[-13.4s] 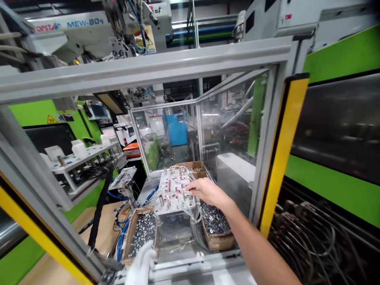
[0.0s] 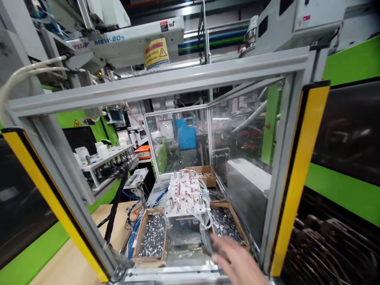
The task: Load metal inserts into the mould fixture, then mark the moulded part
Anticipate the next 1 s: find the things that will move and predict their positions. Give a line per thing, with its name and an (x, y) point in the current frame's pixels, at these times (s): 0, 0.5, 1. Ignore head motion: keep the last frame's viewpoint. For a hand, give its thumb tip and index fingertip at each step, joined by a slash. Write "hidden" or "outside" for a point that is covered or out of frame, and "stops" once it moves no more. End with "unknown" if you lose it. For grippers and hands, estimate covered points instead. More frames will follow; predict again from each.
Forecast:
right hand: (215, 256)/(205, 241) outside outside

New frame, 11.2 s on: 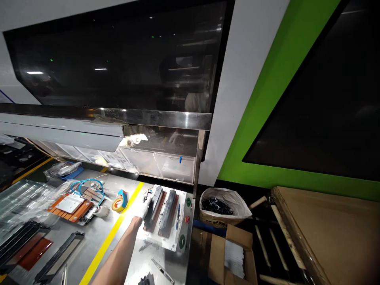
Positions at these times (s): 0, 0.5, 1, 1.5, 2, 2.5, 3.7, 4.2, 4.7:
metal utility knife: (163, 271) (163, 271) (163, 271) (159, 267) (177, 263) (204, 284) hidden hidden hidden
left hand: (151, 195)/(152, 194) (206, 195)/(202, 179) outside (40, 243)/(56, 223) outside outside/(149, 279) (155, 205)/(157, 199) unknown

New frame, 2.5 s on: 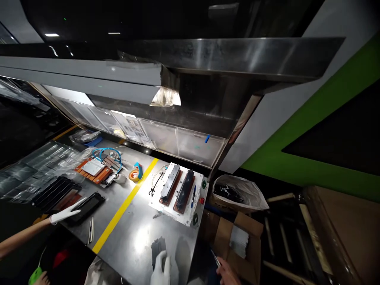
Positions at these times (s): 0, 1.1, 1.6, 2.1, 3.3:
left hand: (168, 254)/(164, 244) (172, 182)/(173, 176) unknown
right hand: (215, 261)/(213, 259) (180, 182)/(174, 178) (179, 180)/(174, 176) (184, 181)/(176, 173) (173, 194)/(167, 192)

